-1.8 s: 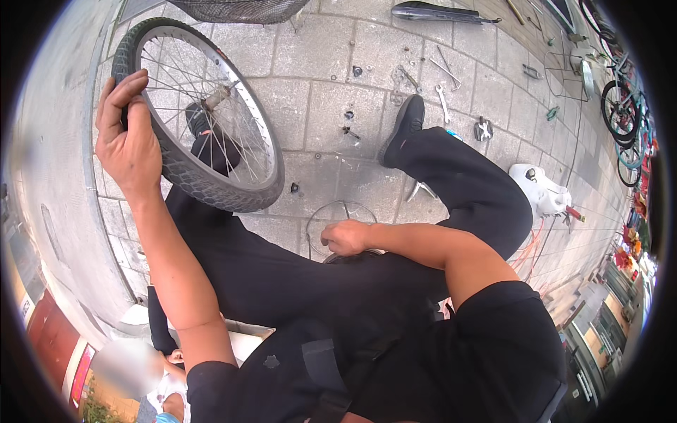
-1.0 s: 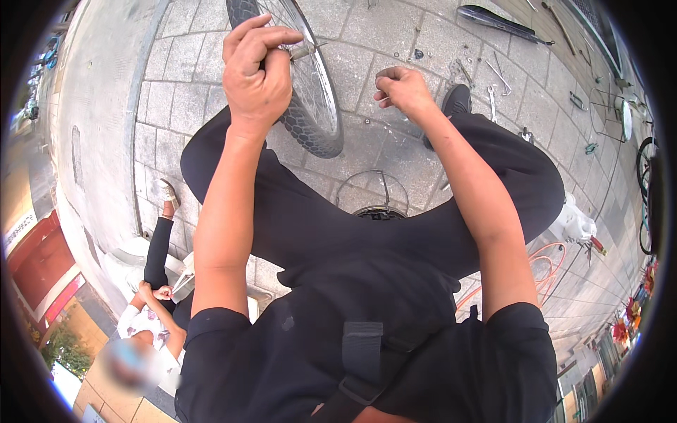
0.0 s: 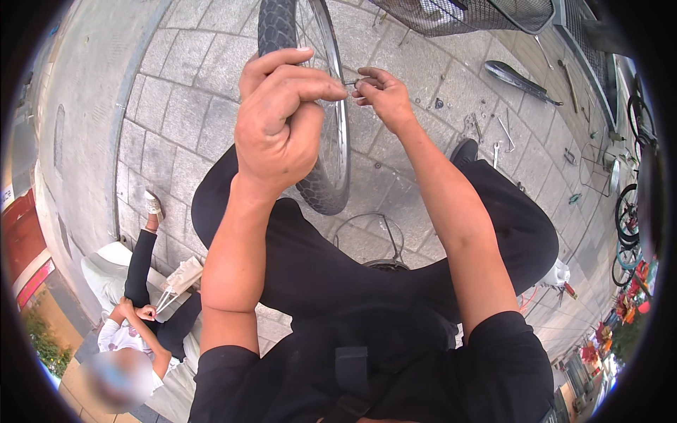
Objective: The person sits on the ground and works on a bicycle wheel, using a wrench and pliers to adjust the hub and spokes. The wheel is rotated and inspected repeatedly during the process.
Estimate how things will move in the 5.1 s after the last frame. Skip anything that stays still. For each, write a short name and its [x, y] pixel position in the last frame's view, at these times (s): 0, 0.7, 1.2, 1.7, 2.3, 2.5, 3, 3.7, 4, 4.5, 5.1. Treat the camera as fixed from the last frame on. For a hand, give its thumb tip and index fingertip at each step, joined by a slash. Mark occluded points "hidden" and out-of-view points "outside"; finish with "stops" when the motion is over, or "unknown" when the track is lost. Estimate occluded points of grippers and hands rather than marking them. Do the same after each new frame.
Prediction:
bicycle wheel with black tire: [307, 90] [314, 110] [298, 131] [292, 129] [307, 128] [311, 125] [315, 124] [296, 126] stops
small metal axle nut: [357, 82] [357, 96] [351, 127] [345, 123] [357, 124] [362, 124] [364, 123] hidden hidden hidden hidden
left hand: [300, 95]/[335, 95] [302, 146]/[314, 152] [290, 128]/[296, 132] [289, 126]/[303, 130] [305, 125]/[314, 125] [305, 122]/[314, 123] [306, 121]/[314, 121] [285, 125]/[294, 126] [286, 123]/[294, 122] stops
right hand: [361, 84]/[359, 74] [361, 100]/[359, 90] [352, 134]/[350, 121] [348, 131]/[345, 119] [363, 112]/[358, 131] [362, 116]/[362, 132] [366, 119]/[363, 129] [344, 114]/[344, 140] [340, 115]/[339, 136] [337, 117]/[337, 133] [342, 112]/[338, 133]

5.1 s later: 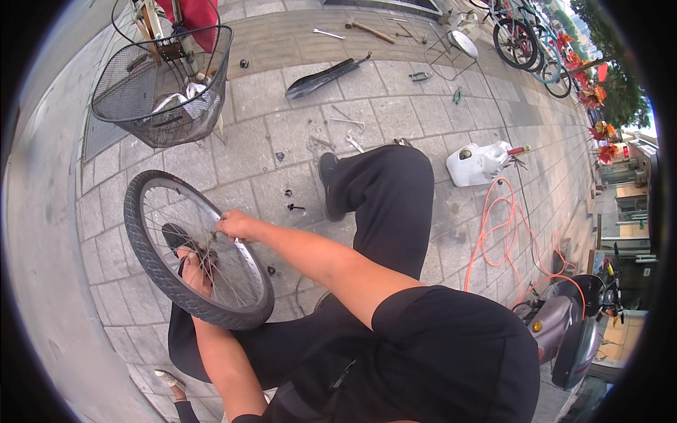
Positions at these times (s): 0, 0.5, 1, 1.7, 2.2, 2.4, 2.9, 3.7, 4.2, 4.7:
bicycle wheel with black tire: [199, 250] [197, 251] [199, 250] [198, 249] [197, 248] [202, 246] [203, 245] [209, 240] [209, 239] [212, 235]
left hand: [191, 252]/[198, 251] [190, 254]/[195, 253] [191, 252]/[198, 251] [191, 253]/[195, 249] [193, 252]/[200, 250] [194, 245]/[201, 243] [196, 246]/[202, 242] [200, 246]/[203, 242] stops
right hand: [214, 221]/[225, 235] [213, 225]/[222, 235] [216, 226]/[222, 231] [213, 226]/[223, 233] [216, 216]/[229, 229] [219, 220]/[225, 226] [221, 221]/[230, 228] [220, 215]/[230, 223] [217, 213]/[228, 225] [224, 215]/[234, 223]

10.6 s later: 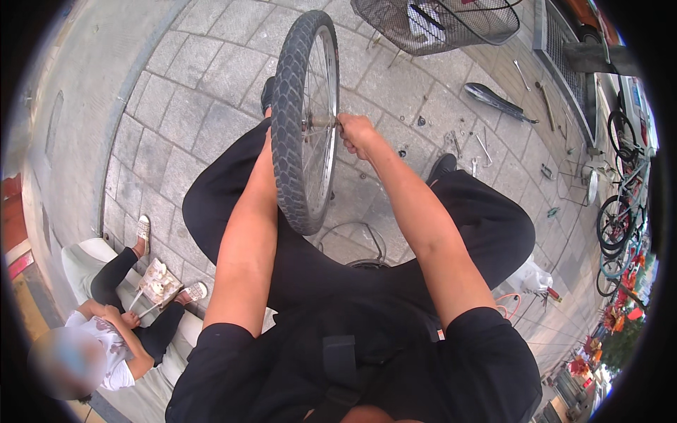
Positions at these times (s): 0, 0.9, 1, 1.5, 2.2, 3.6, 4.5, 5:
bicycle wheel with black tire: [306, 122] [312, 122] [313, 121] [312, 120] [306, 120] [345, 142] [312, 99] [310, 96]
left hand: [297, 117]/[301, 120] [294, 118]/[299, 122] [292, 118]/[300, 122] [295, 115]/[300, 119] [289, 108]/[303, 113] [267, 59]/[264, 57] [249, 51]/[229, 39] [242, 43]/[232, 43]
right hand: [339, 117]/[341, 130] [342, 114]/[342, 128] [342, 114]/[342, 129] [342, 116]/[343, 126] [341, 114]/[343, 125] [424, 139]/[429, 100] [377, 266]/[374, 267] [412, 261]/[412, 260]

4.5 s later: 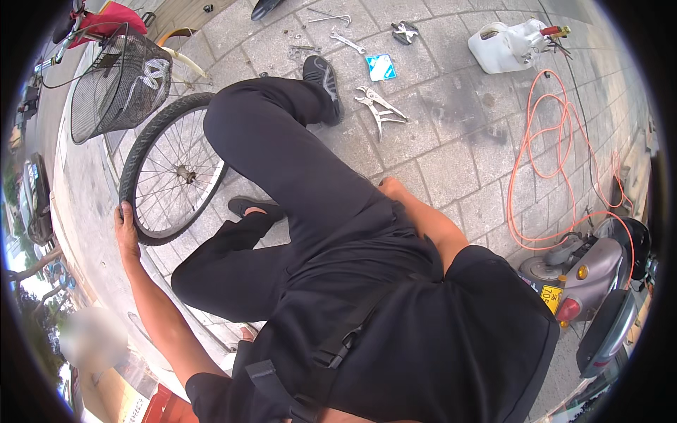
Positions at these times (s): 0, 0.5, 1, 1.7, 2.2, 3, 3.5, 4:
bicycle wheel with black tire: [182, 169] [178, 170] [185, 187] [174, 190] [155, 199] stops
left hand: [125, 204]/[125, 203] [124, 202]/[129, 202] [127, 247]/[129, 248] [141, 249]/[153, 254] [149, 228]/[164, 224] [145, 227]/[157, 226] [146, 226]/[158, 224] [144, 230]/[159, 229]
right hand: [378, 188]/[381, 189] [402, 151]/[406, 150] [354, 74]/[360, 71] [290, 73]/[291, 68] [204, 159]/[205, 154] [206, 168]/[206, 163] stops

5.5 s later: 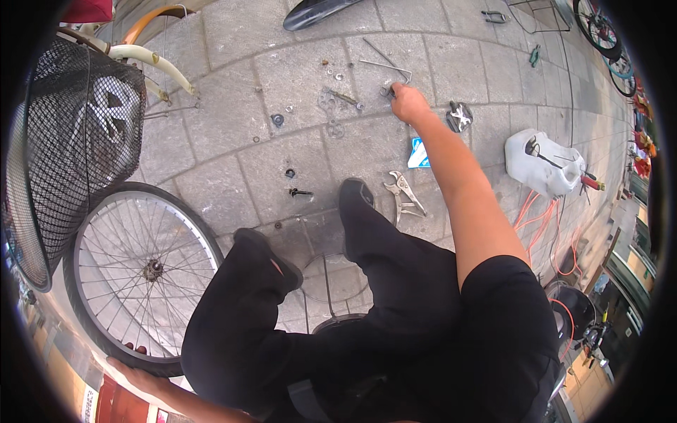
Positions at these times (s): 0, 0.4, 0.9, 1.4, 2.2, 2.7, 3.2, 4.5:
bicycle wheel with black tire: [146, 275] [146, 278] [136, 289] [161, 310] [192, 336] [223, 314] [221, 276] [223, 269]
left hand: [106, 361]/[117, 349] [108, 360]/[118, 348] [93, 332]/[111, 320] [103, 317]/[124, 297] [199, 361]/[178, 323] [247, 273]/[212, 266] [217, 274]/[227, 265] [215, 275]/[224, 260]
right hand: [396, 99]/[396, 91] [399, 101]/[400, 95] [336, 85]/[338, 75] [200, 301]/[199, 263] [168, 326]/[174, 313] [212, 308]/[210, 298] [243, 342]/[242, 329] [243, 247]/[233, 237]

